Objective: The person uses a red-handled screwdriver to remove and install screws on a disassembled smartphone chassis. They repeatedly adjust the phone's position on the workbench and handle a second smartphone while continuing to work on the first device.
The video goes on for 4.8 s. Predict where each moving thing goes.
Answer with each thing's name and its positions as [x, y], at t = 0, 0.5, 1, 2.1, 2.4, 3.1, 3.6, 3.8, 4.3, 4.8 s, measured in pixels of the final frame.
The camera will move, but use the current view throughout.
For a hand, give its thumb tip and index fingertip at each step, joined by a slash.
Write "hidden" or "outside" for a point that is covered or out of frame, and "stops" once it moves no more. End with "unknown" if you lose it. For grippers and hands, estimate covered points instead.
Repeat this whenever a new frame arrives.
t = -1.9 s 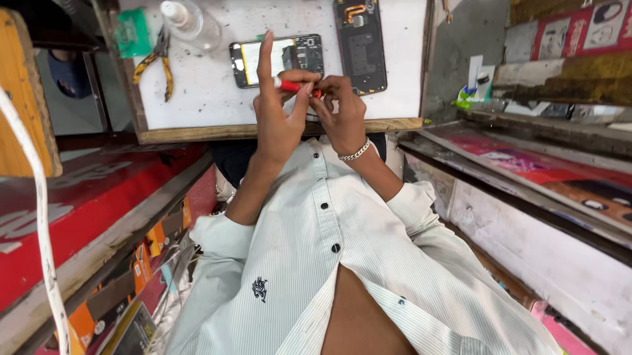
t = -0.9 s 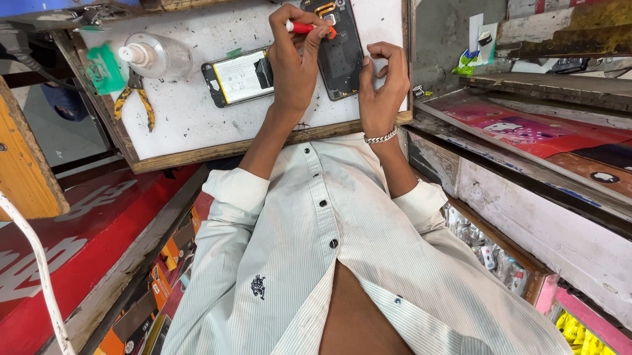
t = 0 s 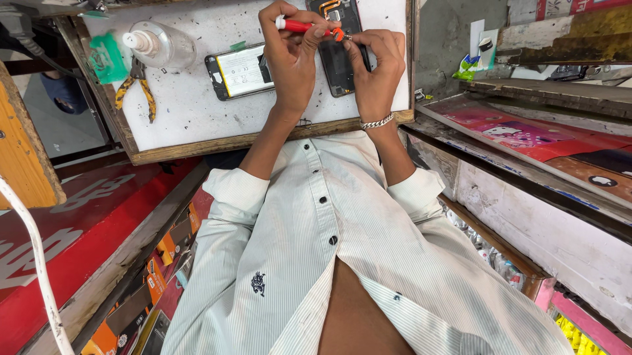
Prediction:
red-handled screwdriver: [306, 28] [299, 27] [237, 32] [181, 105] [188, 92] [194, 85] stops
left hand: [322, 23]/[301, 8] [314, 24]/outside [247, 26]/outside [194, 98]/[145, 96] [202, 84]/[158, 83] [209, 76]/[158, 75] [212, 76]/[161, 75] [210, 77]/[158, 76] [211, 77]/[159, 76] [204, 81]/[155, 83]
right hand: [345, 43]/[352, 38] [347, 41]/[351, 37] [366, 45]/[366, 24] [289, 95]/[273, 54] [281, 100]/[256, 70] [255, 106]/[237, 81] [254, 106]/[236, 81] [253, 106]/[235, 81] [252, 106]/[235, 71] [246, 106]/[230, 56]

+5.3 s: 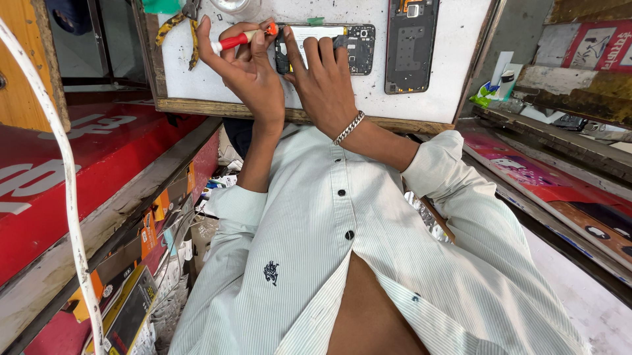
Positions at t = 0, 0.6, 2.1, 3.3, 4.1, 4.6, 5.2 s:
red-handled screwdriver: [243, 38] [248, 39] [273, 17] [271, 12] stops
left hand: [260, 34]/[210, 18] [264, 35]/[216, 17] [283, 16]/outside [282, 20]/outside [281, 20]/outside [279, 17]/outside [281, 20]/outside
right hand: [286, 77]/[290, 28] [291, 76]/[286, 37] [294, 71]/[284, 37] [296, 75]/[289, 55] stops

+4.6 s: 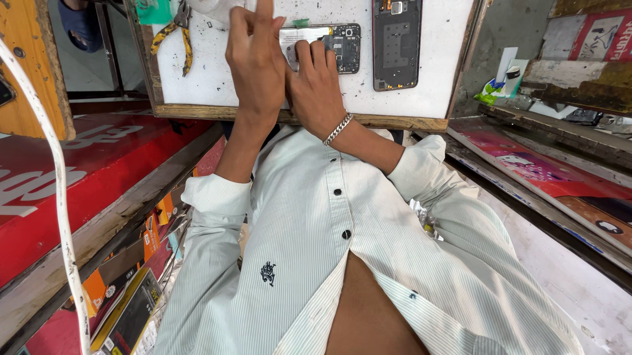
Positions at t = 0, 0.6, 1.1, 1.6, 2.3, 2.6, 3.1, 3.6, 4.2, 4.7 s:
red-handled screwdriver: [262, 20] [263, 18] [271, 39] [278, 58] [370, 8] [377, 14] [330, 16] [217, 62] [226, 49] [225, 47]
left hand: [272, 24]/outside [272, 26]/outside [278, 32]/outside [289, 55]/[262, 34] [387, 13]/outside [394, 22]/outside [350, 25]/outside [235, 50]/[182, 47] [246, 36]/[189, 29] [246, 35]/[187, 27]
right hand: [290, 81]/[284, 60] [294, 82]/[285, 61] [293, 81]/[291, 67] [299, 83]/[294, 58] [408, 65]/[428, 43] [404, 69]/[421, 51] [395, 72]/[403, 58] [284, 87]/[266, 44] [290, 89]/[273, 54] [287, 89]/[271, 54]

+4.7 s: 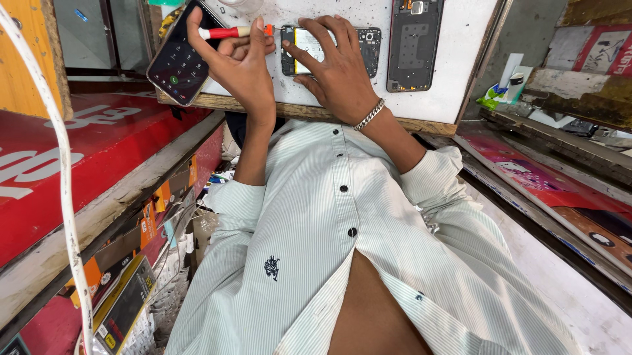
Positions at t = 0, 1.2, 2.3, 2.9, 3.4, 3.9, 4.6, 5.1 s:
red-handled screwdriver: [235, 33] [274, 19] [278, 19] [268, 16] [300, 30] [371, 17] [317, 23] [322, 21]
left hand: [258, 22]/[197, 8] [284, 18]/outside [286, 23]/outside [276, 22]/outside [312, 32]/outside [384, 23]/outside [338, 27]/outside [338, 27]/outside
right hand: [296, 80]/[282, 43] [298, 79]/[288, 44] [296, 77]/[288, 42] [295, 77]/[285, 42] [352, 65]/[350, 49] [445, 63]/[445, 53] [392, 53]/[401, 36] [369, 43]/[378, 36]

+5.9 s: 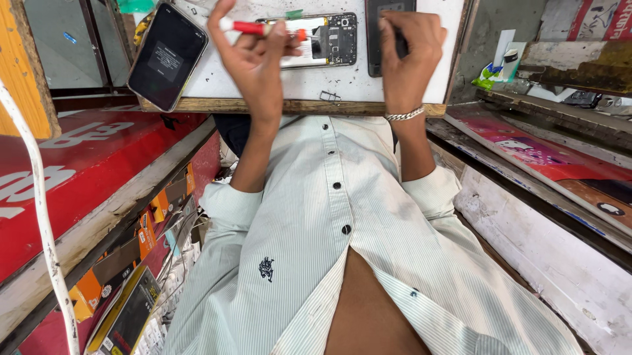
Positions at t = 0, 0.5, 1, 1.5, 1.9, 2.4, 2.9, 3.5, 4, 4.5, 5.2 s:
red-handled screwdriver: [261, 30] [218, 67] [221, 66] [223, 66] [248, 65] [239, 56] [217, 62] [224, 63] [223, 66] [224, 66] [246, 60]
left hand: [279, 28]/outside [234, 56]/[187, 43] [236, 54]/[189, 43] [239, 55]/[191, 42] [265, 58]/[236, 39] [258, 57]/[218, 22] [239, 58]/[173, 42] [247, 61]/[187, 43] [246, 63]/[184, 44] [247, 63]/[184, 46] [273, 65]/[267, 40]
right hand: [382, 23]/[385, 17] [374, 32]/[374, 19] [273, 58]/[282, 37] [273, 57]/[282, 36] [275, 57]/[282, 35] [271, 57]/[279, 36] [275, 60]/[274, 46] stops

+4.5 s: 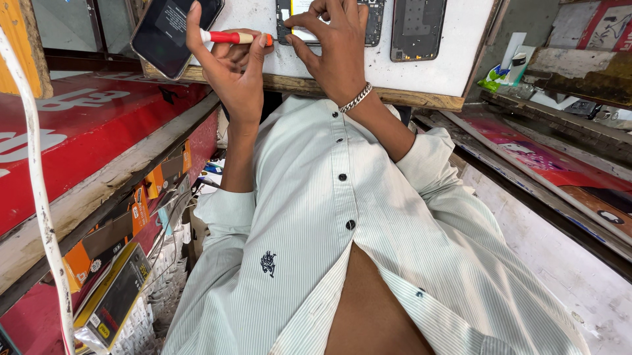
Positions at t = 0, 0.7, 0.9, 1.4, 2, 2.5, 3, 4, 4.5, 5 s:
red-handled screwdriver: [235, 37] [261, 32] [270, 30] [264, 31] [272, 31] [270, 33] [267, 29] [268, 33] [258, 33] [272, 12]
left hand: [260, 37]/[195, 11] [289, 41]/[287, 10] [275, 40]/[275, 0] [267, 29]/outside [268, 34]/[270, 1] [281, 32]/[274, 6] [274, 34]/[262, 7] [274, 37]/[260, 10] [274, 33]/[255, 11] [292, 22]/outside
right hand: [287, 37]/[290, 22] [290, 37]/[292, 19] [293, 34]/[289, 20] [307, 34]/[294, 19] [306, 37]/[292, 18] [306, 35]/[295, 18] [314, 42]/[301, 20] [438, 19]/[455, 6] [444, 27]/[458, 9] [442, 33]/[456, 19]

